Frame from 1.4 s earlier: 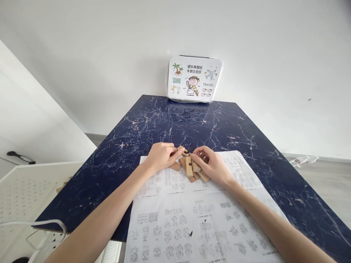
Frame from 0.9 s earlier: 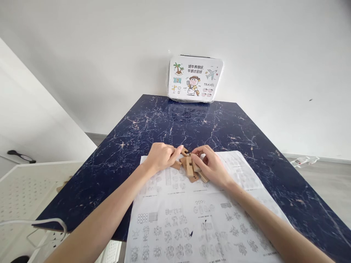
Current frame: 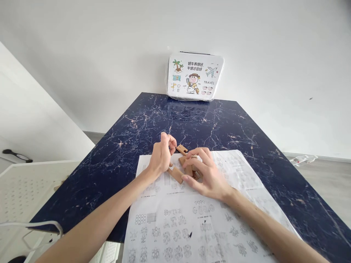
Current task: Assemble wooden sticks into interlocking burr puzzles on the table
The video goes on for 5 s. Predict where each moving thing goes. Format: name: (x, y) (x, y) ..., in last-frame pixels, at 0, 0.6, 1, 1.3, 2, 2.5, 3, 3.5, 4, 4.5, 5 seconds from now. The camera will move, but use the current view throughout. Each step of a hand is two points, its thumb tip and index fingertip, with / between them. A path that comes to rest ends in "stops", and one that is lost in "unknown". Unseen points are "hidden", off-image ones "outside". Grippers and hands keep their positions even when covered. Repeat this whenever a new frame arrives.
flat slotted wooden stick: (176, 174) (180, 150) (182, 138) (180, 138) (181, 139) (181, 139) (181, 140) (182, 141) (179, 137) (190, 145) (191, 146)
flat slotted wooden stick: hidden hidden (182, 162) (182, 162) (182, 162) (182, 162) (182, 162) (184, 169) (195, 147) (205, 141) (202, 142)
notched wooden block: (188, 168) (188, 168) (188, 168) (187, 166) (187, 164) (186, 173) (179, 184) stops
left hand: (164, 132)/(175, 150) (189, 146)/(187, 158) (175, 134)/(179, 143) (173, 135)/(177, 142) (174, 136)/(178, 143) (174, 136)/(179, 143) (175, 137)/(179, 144) (177, 137)/(179, 144) (172, 136)/(177, 140) (186, 144)/(189, 148) (187, 145)/(189, 149)
right hand: (183, 175)/(185, 171) (202, 150)/(200, 160) (193, 158)/(193, 146) (187, 175)/(186, 150) (187, 176)/(186, 156) (186, 176)/(182, 163) (193, 162)/(189, 163) (187, 173)/(190, 169) (198, 152)/(196, 155) (206, 146)/(203, 154) (203, 149)/(197, 151)

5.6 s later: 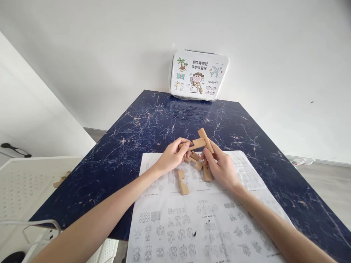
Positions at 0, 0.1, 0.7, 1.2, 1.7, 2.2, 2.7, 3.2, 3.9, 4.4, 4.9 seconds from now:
flat slotted wooden stick: (195, 144) (195, 144) (195, 144) (195, 144) (196, 145) (196, 146) (194, 144) (196, 144) (202, 142) (202, 143) (183, 138)
flat slotted wooden stick: (206, 142) (206, 142) (206, 141) (206, 141) (206, 142) (205, 142) (204, 142) (205, 141) (200, 146) (201, 146) (185, 137)
left hand: (191, 143)/(193, 147) (191, 143)/(193, 147) (190, 143)/(193, 148) (191, 143)/(193, 148) (190, 143)/(192, 148) (191, 145)/(192, 151) (191, 143)/(192, 149) (193, 143)/(194, 148) (200, 147)/(198, 154) (199, 147)/(199, 152) (185, 138)/(184, 142)
right hand: (205, 150)/(199, 151) (205, 150)/(199, 151) (206, 151)/(199, 147) (206, 151)/(200, 142) (206, 151)/(201, 142) (205, 151)/(200, 141) (205, 151)/(199, 140) (206, 151)/(203, 134) (204, 155)/(199, 139) (204, 153)/(197, 141) (197, 155)/(196, 147)

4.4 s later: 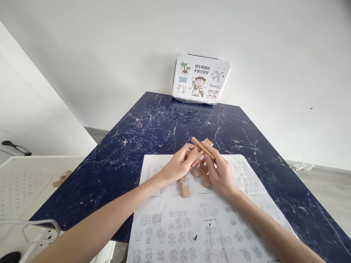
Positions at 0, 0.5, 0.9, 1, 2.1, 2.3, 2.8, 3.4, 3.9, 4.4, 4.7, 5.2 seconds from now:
flat slotted wooden stick: (204, 146) (186, 140) (186, 142) (185, 142) (186, 160) (188, 158) (191, 159) hidden hidden hidden hidden hidden
flat slotted wooden stick: (203, 148) (187, 139) (187, 141) (188, 143) (191, 161) (194, 160) (198, 152) (196, 155) (197, 149) stops
flat wooden stick with side notch: (197, 158) (197, 158) (197, 158) (192, 158) (205, 144) (207, 142) (208, 142) (203, 144) (205, 143) (204, 144) (203, 145) (202, 148)
left hand: (202, 150)/(202, 154) (188, 140)/(186, 144) (188, 137)/(187, 145) (188, 136)/(188, 146) (191, 145)/(187, 160) (195, 146)/(191, 159) (200, 158)/(197, 160) (195, 158)/(194, 161) (190, 155)/(196, 161) (191, 155)/(197, 160) (192, 155)/(198, 160) (196, 157)/(198, 161)
right hand: (206, 156)/(199, 144) (199, 158)/(198, 149) (196, 159)/(196, 157) (196, 160)/(196, 157) (214, 146)/(211, 149) (216, 145)/(214, 148) (217, 145)/(212, 149) (213, 149)/(215, 159) (213, 149)/(207, 161) (213, 149)/(210, 160) (213, 149)/(211, 162) (210, 151)/(211, 163)

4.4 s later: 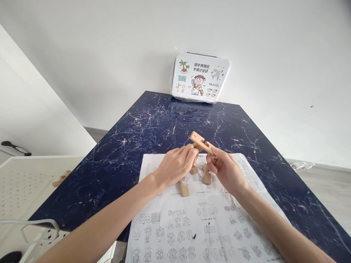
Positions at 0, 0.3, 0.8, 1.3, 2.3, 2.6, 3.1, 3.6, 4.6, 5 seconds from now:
flat wooden stick with side notch: (202, 143) (202, 144) (201, 147) (199, 147) (199, 153) stops
left hand: (190, 155)/(196, 160) (191, 155)/(197, 159) (195, 156)/(197, 160) (196, 154)/(194, 153) (195, 157)/(195, 144) (194, 157)/(195, 145) (195, 157)/(195, 144) (194, 158)/(194, 145) (194, 158)/(198, 142) (194, 158)/(196, 141)
right hand: (212, 148)/(209, 159) (212, 148)/(210, 161) (209, 150)/(210, 163) (206, 150)/(208, 165) (202, 153)/(203, 168) stops

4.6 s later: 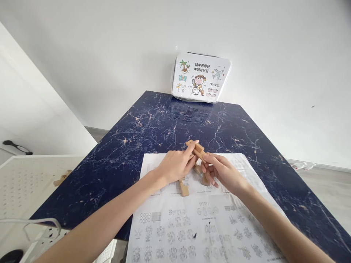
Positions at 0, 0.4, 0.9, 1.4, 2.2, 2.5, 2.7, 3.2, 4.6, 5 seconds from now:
flat slotted wooden stick: hidden hidden hidden hidden (191, 157) (191, 157) (191, 157) (193, 157) (221, 144) (223, 144)
flat slotted wooden stick: (199, 148) (198, 148) (198, 148) (198, 149) (198, 149) (198, 149) (198, 150) (196, 154) (219, 142) (223, 143)
flat wooden stick with side notch: (198, 153) (198, 153) (197, 154) (198, 154) (197, 155) (198, 155) (198, 157) (195, 156) (220, 144) (223, 144)
left hand: (195, 158)/(198, 142) (194, 158)/(197, 141) (195, 157)/(195, 140) (196, 158)/(197, 140) (195, 159)/(195, 146) (194, 159)/(195, 146) (193, 159)/(195, 143) (198, 169)/(193, 139) (192, 157)/(189, 138) (192, 158)/(191, 143)
right hand: (202, 154)/(204, 169) (201, 154)/(204, 168) (202, 153)/(205, 168) (203, 153)/(205, 168) (201, 154)/(210, 169) (201, 155)/(204, 169) (200, 155)/(206, 171) (198, 160)/(200, 174) (221, 144)/(225, 149) (215, 146)/(221, 154)

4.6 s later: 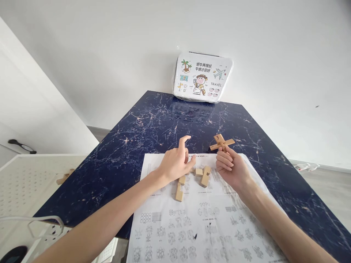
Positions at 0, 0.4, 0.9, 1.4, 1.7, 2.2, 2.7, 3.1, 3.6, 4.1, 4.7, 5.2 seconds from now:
wide-notched wooden block: (197, 172) (197, 172) (197, 172) (197, 172) (197, 172) (197, 172) (197, 172) (197, 172) (197, 173) (196, 168) (195, 144) (200, 142)
left hand: (193, 157)/(190, 138) (193, 158)/(193, 143) (190, 155)/(193, 145) (191, 155)/(194, 146) (192, 156)/(194, 148) (193, 157)/(195, 152) (195, 157)/(196, 153) (200, 157)/(196, 160) (202, 178)/(194, 171) (203, 170)/(195, 168) (193, 141)/(190, 149) (195, 142)/(192, 146)
right hand: (222, 144)/(227, 149) (216, 146)/(222, 154) (212, 148)/(219, 156) (211, 149)/(219, 157) (211, 149)/(219, 158) (209, 150)/(220, 161) (209, 151)/(219, 163) (209, 151)/(220, 162) (208, 151)/(219, 163) (208, 150)/(218, 163) (209, 148)/(215, 160) (204, 158)/(207, 166)

